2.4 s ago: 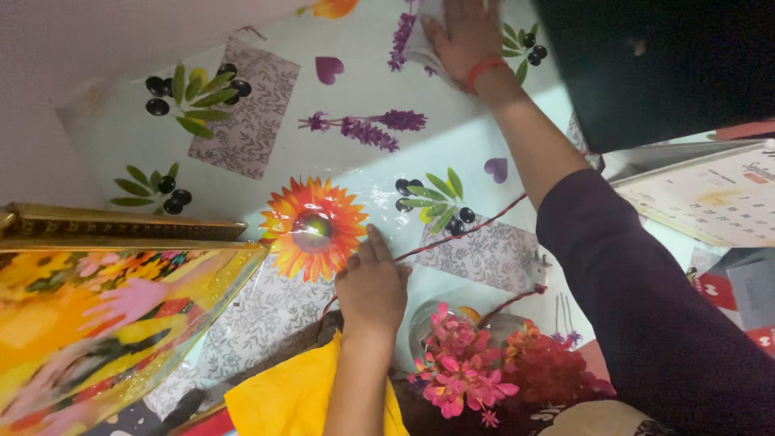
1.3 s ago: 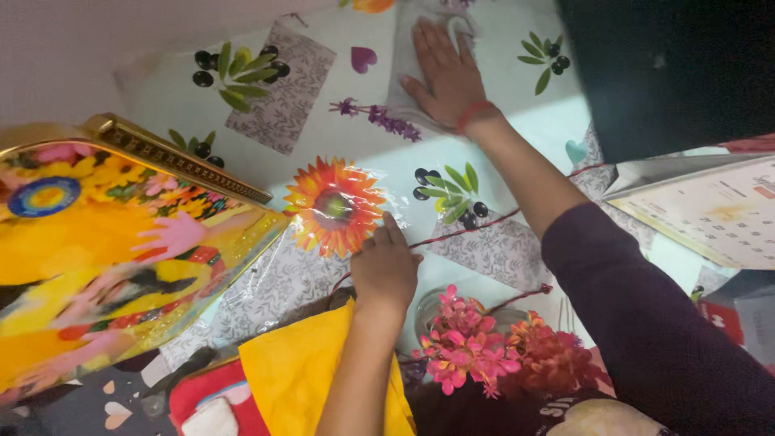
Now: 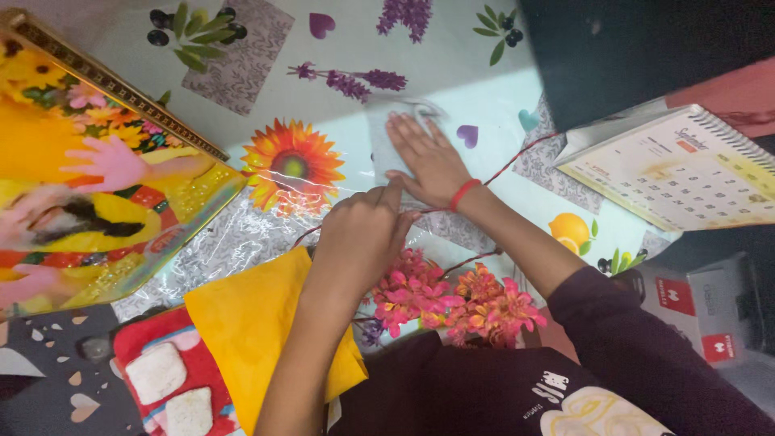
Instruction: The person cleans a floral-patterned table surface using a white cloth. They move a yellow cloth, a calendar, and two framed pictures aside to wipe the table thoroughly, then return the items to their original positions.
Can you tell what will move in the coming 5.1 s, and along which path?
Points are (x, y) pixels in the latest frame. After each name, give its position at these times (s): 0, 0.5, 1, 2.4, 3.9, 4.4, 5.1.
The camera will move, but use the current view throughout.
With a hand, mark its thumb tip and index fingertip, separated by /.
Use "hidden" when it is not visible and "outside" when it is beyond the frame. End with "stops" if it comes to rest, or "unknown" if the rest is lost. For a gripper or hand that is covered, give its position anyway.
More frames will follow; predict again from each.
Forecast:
white wiping cloth: (406, 139) (504, 144) (410, 196) (423, 189) stops
yellow portrait picture: (91, 194) (91, 194) (91, 194) (314, 10) (284, 12) outside outside
jar of orange-pink flowers: (494, 310) (494, 310) (494, 310) (494, 307) outside outside outside
left hand: (415, 215)/(394, 182) (223, 288)/(150, 252) unknown
right hand: (388, 175)/(390, 123) (477, 146)/(517, 111) (403, 224)/(390, 178) (530, 312)/(517, 250) outside (455, 70)/(477, 41) (450, 70)/(467, 41)

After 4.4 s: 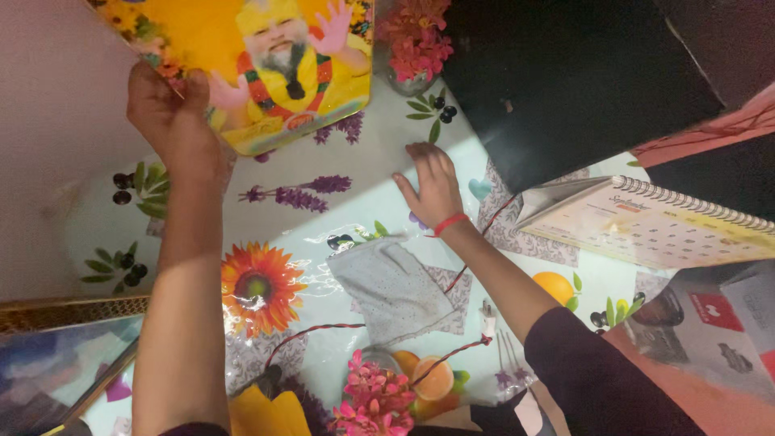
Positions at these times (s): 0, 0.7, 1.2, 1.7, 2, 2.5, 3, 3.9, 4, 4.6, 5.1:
white wiping cloth: (390, 291) (390, 291) (390, 291) (401, 286) (394, 274) (388, 271) (339, 226) (319, 253) (345, 266) (283, 193) (217, 171)
yellow portrait picture: (266, 55) (288, 48) (304, 52) (311, 62) stops
gold-framed blue picture: (61, 369) (61, 369) (61, 369) (61, 369) (8, 366) (6, 388) (218, 415) (249, 428) (251, 433) (247, 422) (324, 372)
left hand: (200, 74)/(176, 76) (207, 32)/(182, 12) (277, 133)/(228, 98) (170, 379)/(82, 382) outside outside outside outside outside outside outside
right hand: (398, 176)/(411, 147) (392, 178)/(401, 151) (397, 182)/(405, 159) (383, 278)/(373, 252) (380, 308)/(363, 276) (357, 307)/(341, 268) (313, 275)/(296, 235) (301, 288)/(278, 254) (328, 302)/(301, 272) (258, 219)/(241, 180) (192, 196)/(166, 160)

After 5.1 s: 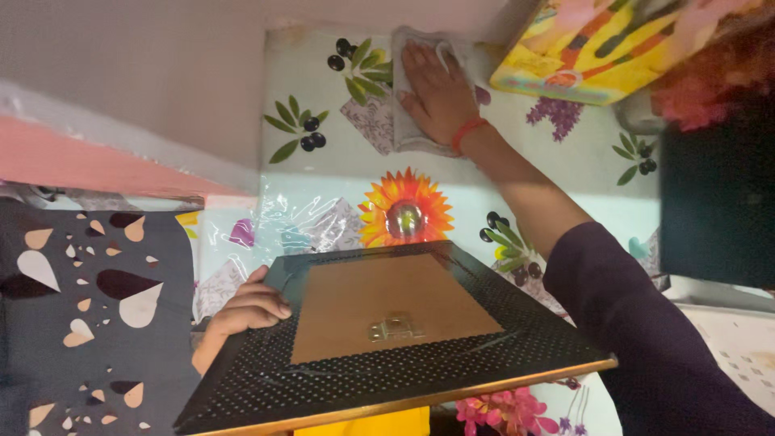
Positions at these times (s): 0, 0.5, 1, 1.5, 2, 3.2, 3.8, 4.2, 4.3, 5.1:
white wiping cloth: (431, 91) (343, 77) (305, 173) (428, 217) (446, 246) (446, 244) (452, 233) stops
gold-framed blue picture: (387, 321) (393, 317) (385, 320) (369, 327) (429, 63) (441, 16) (433, 41) stops
jar of pink flowers: (503, 412) (503, 412) (503, 412) (503, 412) (503, 412) (503, 412) (493, 383) (502, 364) (502, 317) (296, 35)
left hand: (272, 322)/(268, 322) (280, 322)/(270, 323) (271, 320)/(259, 321) (239, 328)/(241, 316) (367, 64)/(346, 33) outside (335, 220)/(334, 192) (339, 213)/(332, 185) (341, 214)/(332, 185) (350, 228)/(332, 191)
right hand: (403, 99)/(407, 52) (316, 89)/(304, 43) (300, 200)/(272, 163) (421, 240)/(401, 213) (432, 276)/(419, 232) (435, 272)/(426, 238) (491, 407)/(504, 330) (468, 391)/(489, 321) (458, 349)/(484, 285) (285, 93)/(337, 34)

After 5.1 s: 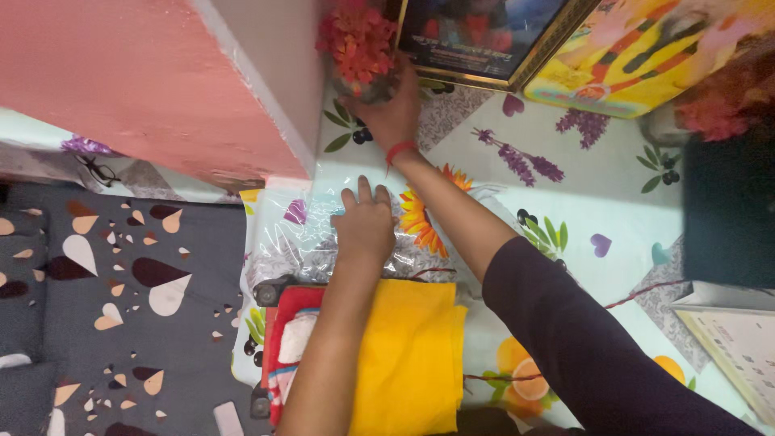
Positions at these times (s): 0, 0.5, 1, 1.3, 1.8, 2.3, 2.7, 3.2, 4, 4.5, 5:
white wiping cloth: (484, 224) (484, 224) (479, 244) (498, 238) (566, 261) (584, 266) (611, 256) (547, 274) (531, 275) (633, 236) (512, 224)
jar of pink flowers: (360, 51) (361, 83) stops
twisted red wire: (630, 297) (630, 297) (630, 297) (630, 297) (630, 297) (538, 339) (523, 363) (513, 362) stops
left hand: (392, 225)/(377, 190) (397, 225)/(382, 190) (400, 248)/(401, 189) (389, 269)/(404, 188) (478, 265)/(469, 227) (500, 357)/(492, 317) (502, 398)/(497, 352) (491, 392)/(490, 354) (496, 338)/(496, 295) (420, 260)/(403, 183) (386, 253)/(333, 176)
right hand: (343, 100)/(393, 52) (355, 120)/(394, 65) (465, 258)/(456, 229) (477, 255)/(476, 220) (543, 256)/(559, 227) (569, 261)/(597, 238) (599, 240)/(633, 229) (533, 278)/(562, 245) (514, 281)/(536, 244) (619, 221)/(651, 202) (494, 239)/(509, 196)

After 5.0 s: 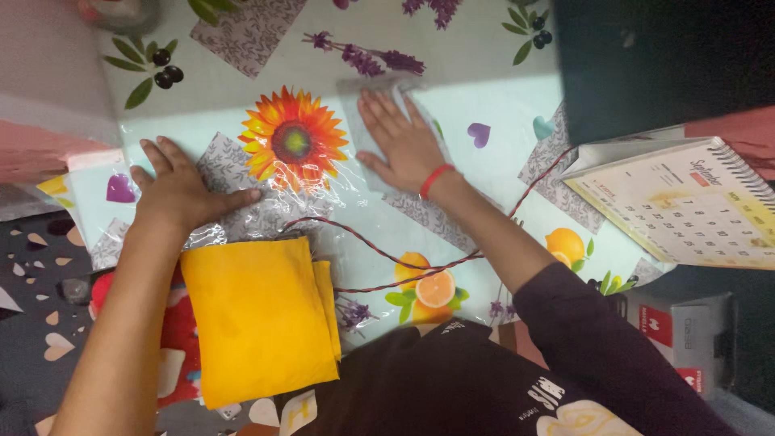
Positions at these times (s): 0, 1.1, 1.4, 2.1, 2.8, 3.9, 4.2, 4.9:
white wiping cloth: (387, 131) (358, 175) (415, 84) (326, 124) (276, 162) (173, 113) (190, 168) (301, 176)
left hand: (256, 203)/(162, 136) (243, 226)/(176, 174) (222, 228)/(143, 164) (200, 195)/(144, 172) (206, 204)/(142, 169) (196, 207)/(144, 170) (193, 211)/(150, 173) (203, 210)/(152, 168)
right hand: (362, 153)/(365, 100) (342, 200)/(333, 148) (381, 97)/(395, 44) (313, 148)/(296, 99) (272, 193)/(242, 149) (158, 143)/(126, 97) (190, 204)/(148, 165) (290, 212)/(272, 163)

